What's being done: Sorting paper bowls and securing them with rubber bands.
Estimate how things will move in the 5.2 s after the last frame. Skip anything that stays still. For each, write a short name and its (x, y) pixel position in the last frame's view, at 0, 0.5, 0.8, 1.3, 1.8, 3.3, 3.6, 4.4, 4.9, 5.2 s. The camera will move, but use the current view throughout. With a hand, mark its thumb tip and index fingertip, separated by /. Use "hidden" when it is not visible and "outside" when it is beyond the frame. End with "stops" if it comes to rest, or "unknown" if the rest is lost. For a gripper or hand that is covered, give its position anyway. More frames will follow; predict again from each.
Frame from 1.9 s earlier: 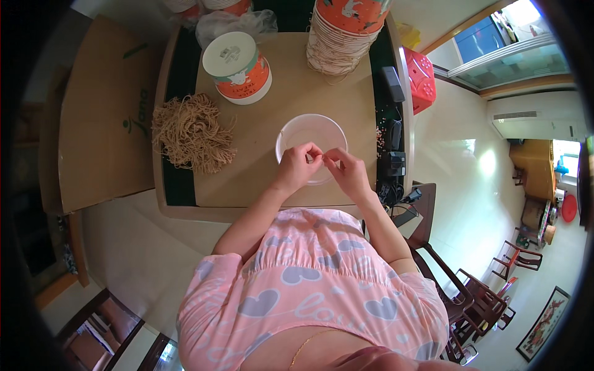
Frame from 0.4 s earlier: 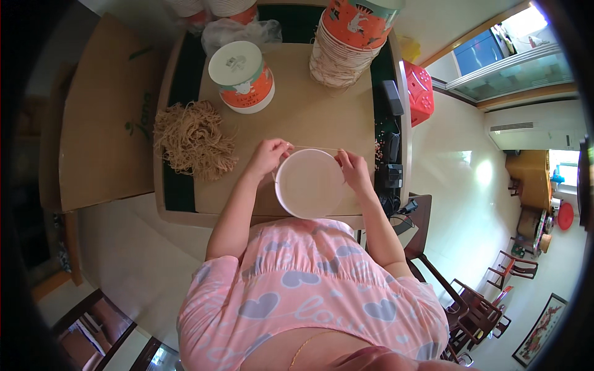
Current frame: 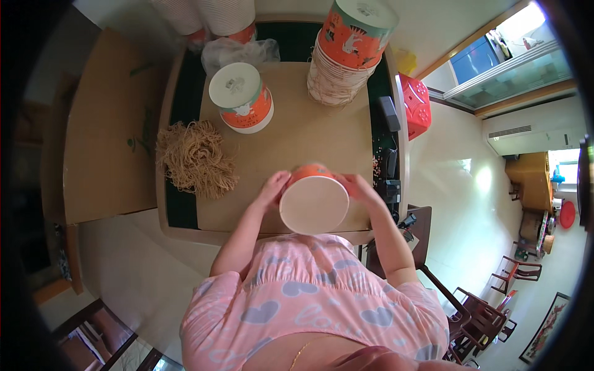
orange paper bucket with twine handle: (314, 199) (380, 32) outside (374, 20) (358, 35) stops
orange Halloween paper bucket: (240, 96) (240, 96) (240, 96) (240, 96) (240, 96) (241, 86) (241, 76) (270, 157) (254, 110) (241, 68)
orange Halloween paper bucket: hidden hidden hidden hidden hidden hidden hidden (310, 159) (305, 112) (293, 76)
left hand: (291, 171)/(295, 176) outside unknown
right hand: (340, 177)/(334, 176) (380, 55)/(371, 26) outside (348, 58)/(339, 44) (512, 277)/(502, 268) (497, 287)/(492, 298) (492, 257)/(491, 270) (349, 171)/(359, 155) (336, 123)/(340, 104) (332, 130)/(333, 123)

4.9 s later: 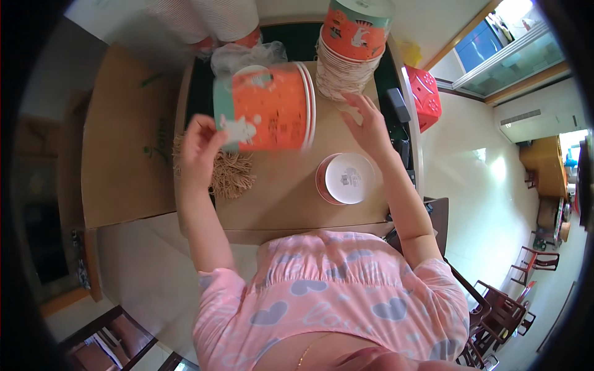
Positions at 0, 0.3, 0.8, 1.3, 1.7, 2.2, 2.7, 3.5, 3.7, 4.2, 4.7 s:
orange Halloween paper bucket: (262, 108) (246, 68) (239, 71) (265, 77) (272, 83) (272, 144) (277, 144) (274, 152) stops
orange Halloween paper bucket: (312, 106) (296, 72) (290, 67) (318, 82) (329, 90) (329, 102) (336, 119) stops
orange Halloween paper bucket: (345, 179) (345, 179) (345, 179) (345, 179) (345, 179) (345, 179) (345, 179) (341, 203) (332, 190) (328, 185) (328, 185)
left hand: (225, 131)/(216, 130) (232, 85)/(220, 83) (204, 85)/(195, 88) (227, 82)/(217, 81) (237, 93)/(225, 94) (253, 161)/(253, 152) (259, 167)/(255, 161) (309, 186)/(305, 178) (298, 189)/(308, 193) (213, 168)/(212, 170) (99, 162)/(101, 158)
right hand: (344, 115)/(345, 96) (340, 122)/(341, 115) (342, 80)/(328, 83) (321, 86)/(310, 88) (333, 97)/(330, 98) (373, 101)/(374, 96) (342, 146)/(342, 140) (377, 187)/(369, 176) (367, 172)/(359, 172) (385, 164)/(380, 161) (383, 173)/(377, 169)

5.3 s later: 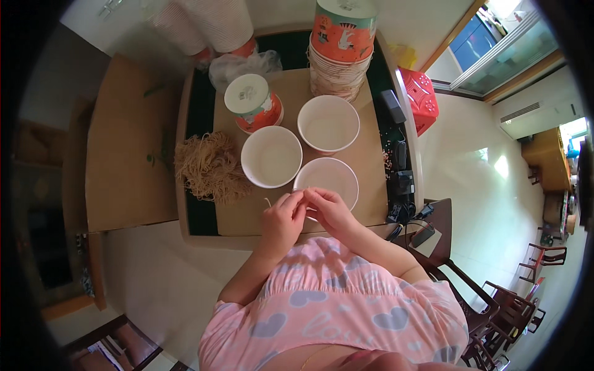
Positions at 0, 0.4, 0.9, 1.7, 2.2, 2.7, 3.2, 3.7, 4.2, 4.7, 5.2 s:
piece of tan twine: (269, 201) (337, 195) (384, 202) (369, 200) (364, 201) (364, 192) (354, 188) (354, 194) (354, 193) (361, 184) (360, 186)
left hand: (303, 202)/(303, 193) (306, 236)/(304, 233) outside outside outside (345, 188)/(343, 188) (351, 181)/(347, 199) (352, 190)/(349, 200) (352, 189)/(351, 197) (351, 191)/(349, 187) (355, 191)/(354, 186)
right hand: (309, 190)/(297, 195) (357, 165)/(350, 170) (399, 192)/(389, 203) (382, 190)/(377, 189) (363, 175)/(365, 172) (366, 189)/(368, 181) (355, 195)/(360, 185) (355, 193)/(356, 189) (357, 194)/(358, 194) (363, 187)/(364, 188) (361, 188)/(361, 187)

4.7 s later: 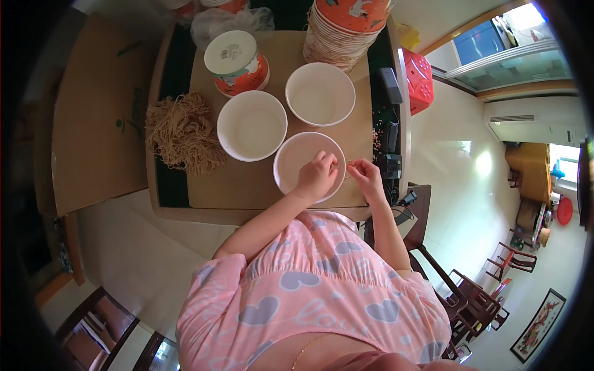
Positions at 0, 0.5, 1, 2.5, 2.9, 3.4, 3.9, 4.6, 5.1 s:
orange Halloween paper bucket: (308, 164) (308, 164) (298, 158) (301, 165) (299, 162) (297, 163) (298, 162) (299, 158) (299, 156)
piece of tan twine: (346, 163) (345, 164) (337, 174) (342, 197) (323, 195) (324, 195) (324, 197) (315, 200) (314, 200)
left hand: (335, 169)/(334, 165) (339, 170)/(339, 165) (324, 186)/(326, 175) (323, 171)/(326, 173) (320, 171)/(319, 172) (324, 180)/(324, 177) (326, 178)/(323, 171) (317, 170)/(315, 168) (316, 177)/(324, 177)
right hand: (348, 167)/(349, 167) (346, 166)/(345, 166) (343, 170)/(343, 170) (310, 209)/(306, 204) (323, 171)/(327, 167) (327, 169)/(327, 167) stops

